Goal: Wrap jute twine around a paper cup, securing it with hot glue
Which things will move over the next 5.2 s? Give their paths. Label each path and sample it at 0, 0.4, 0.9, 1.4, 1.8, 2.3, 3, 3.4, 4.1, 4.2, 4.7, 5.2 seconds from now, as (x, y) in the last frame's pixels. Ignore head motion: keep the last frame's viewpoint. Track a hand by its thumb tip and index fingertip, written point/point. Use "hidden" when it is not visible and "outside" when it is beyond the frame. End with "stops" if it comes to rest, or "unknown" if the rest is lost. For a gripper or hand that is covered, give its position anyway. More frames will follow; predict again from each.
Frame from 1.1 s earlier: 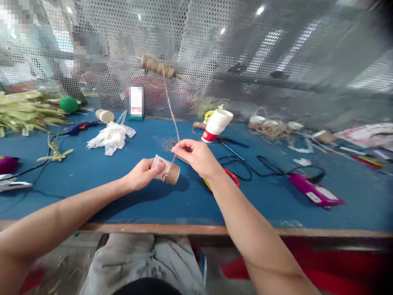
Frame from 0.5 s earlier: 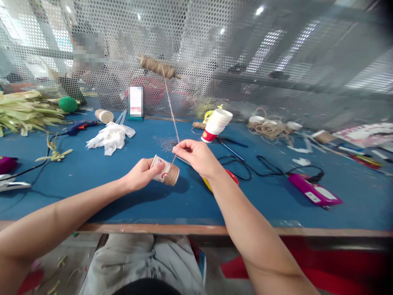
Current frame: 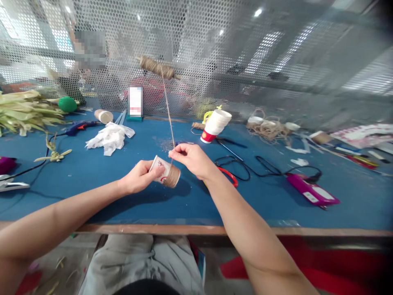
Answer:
twine-wrapped paper cup: (166, 173) (166, 170) (166, 169) (166, 166) (161, 171) (162, 171) (163, 172) (173, 188) (161, 166) stops
blue hot glue gun: (183, 144) (183, 144) (183, 144) (183, 144) (183, 144) (183, 144) (183, 144) (192, 147) (197, 137) (198, 138) (192, 152) (191, 155)
jute twine strand: (173, 145) (171, 147) (170, 147) (170, 146) (166, 151) (168, 150) (161, 138) stops
left hand: (164, 167)/(164, 176) (163, 168)/(157, 180) (163, 169)/(157, 180) (166, 168)/(167, 168) (164, 171)/(163, 171) (165, 173)/(164, 172) (164, 175)/(165, 173) (171, 199)/(170, 205) (164, 169)/(164, 167) stops
right hand: (168, 153)/(171, 158) (166, 155)/(171, 161) (166, 154)/(170, 161) (168, 152)/(173, 158) (166, 160)/(169, 165) (165, 157)/(167, 161) (181, 143)/(181, 146) (192, 154)/(194, 154) (193, 145)/(195, 147) (193, 147)/(193, 147) (188, 163)/(194, 167) (187, 166)/(199, 173)

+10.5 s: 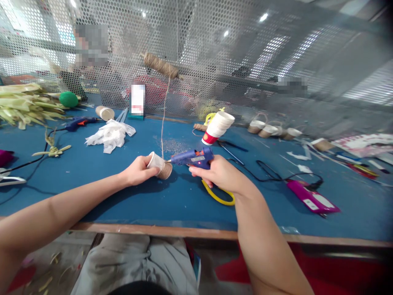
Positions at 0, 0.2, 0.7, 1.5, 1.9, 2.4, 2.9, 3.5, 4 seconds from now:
blue hot glue gun: (195, 157) (193, 156) (199, 140) hidden hidden hidden (199, 149) stops
jute twine strand: (162, 138) (162, 138) (162, 138) (163, 139) (178, 140) (177, 142) (174, 145) (171, 146) (171, 147)
left hand: (159, 169)/(163, 168) (160, 170)/(161, 170) (160, 170)/(162, 169) (160, 171)/(163, 168) (161, 167)/(164, 166) (163, 173)/(163, 174) (163, 174)/(161, 176) (163, 174)/(157, 177) (162, 174)/(161, 175)
right hand: (190, 169)/(195, 176) (188, 167)/(194, 175) (195, 148)/(198, 152) (160, 146)/(162, 151) (172, 148)/(174, 149) (171, 149)/(174, 152) (169, 153)/(171, 156) (166, 155)/(168, 159) (166, 156)/(169, 162)

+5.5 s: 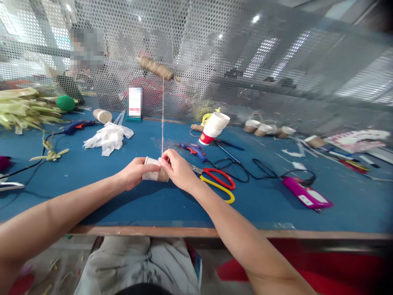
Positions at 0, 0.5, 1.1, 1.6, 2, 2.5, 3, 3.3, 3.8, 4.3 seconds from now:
twine-wrapped paper cup: (157, 170) (158, 170) (163, 180) (169, 196) (165, 180) (159, 167) stops
blue hot glue gun: (193, 150) (193, 150) (193, 150) (193, 150) (193, 148) (192, 146) (194, 144) (194, 155) (192, 158) (192, 159)
jute twine strand: (163, 149) (162, 148) (166, 125) (156, 150) (169, 135) stops
left hand: (162, 168)/(162, 167) (161, 172)/(161, 170) (166, 185)/(168, 180) (169, 200)/(173, 195) (169, 184)/(170, 179) (163, 174)/(162, 172) (162, 173)/(164, 169) (162, 172)/(163, 168) stops
right hand: (161, 159)/(163, 162) (160, 159)/(161, 161) (166, 100)/(162, 98) (167, 180)/(163, 187) (173, 145)/(167, 139) (195, 153)/(195, 151) (189, 158)/(187, 155) (189, 167)/(193, 168) (186, 169)/(197, 172) (187, 170)/(199, 174)

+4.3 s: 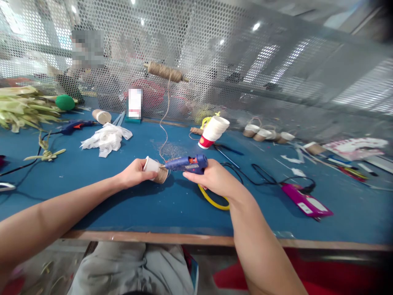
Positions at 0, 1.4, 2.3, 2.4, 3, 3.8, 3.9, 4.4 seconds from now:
left hand: (160, 175)/(162, 169) (161, 178)/(165, 171) (158, 182)/(162, 177) (157, 182)/(162, 177) (157, 182)/(162, 175) (158, 182)/(163, 174) (157, 182)/(162, 176) (156, 183)/(160, 180)

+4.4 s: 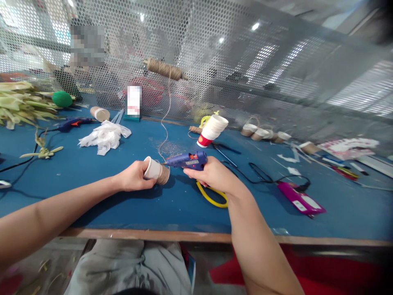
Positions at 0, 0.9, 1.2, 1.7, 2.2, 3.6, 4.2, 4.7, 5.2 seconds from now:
twine-wrapped paper cup: (157, 170) (157, 171) (156, 170) (156, 170) (158, 173) (166, 187) (169, 194) (164, 180) (162, 180)
blue hot glue gun: (190, 161) (191, 161) (192, 163) (192, 162) (190, 160) (196, 152) (196, 152) hidden hidden
jute twine strand: (167, 136) (167, 136) (167, 136) (167, 136) (167, 136) (160, 153) (157, 157) (174, 151) (180, 153)
left hand: (154, 182)/(159, 179) (154, 182)/(157, 179) (155, 180)/(160, 174) (155, 181)/(160, 176) (155, 184)/(159, 182) (160, 199)/(170, 199) (160, 208)/(171, 206) (161, 193)/(164, 191) (165, 191)/(166, 183)
right hand: (185, 171)/(195, 177) (185, 171)/(195, 178) (186, 174)/(196, 181) (187, 174)/(195, 180) (185, 171)/(192, 177) (163, 150)/(153, 176) (167, 153)/(151, 179) (171, 157)/(171, 159) (179, 146)/(179, 148)

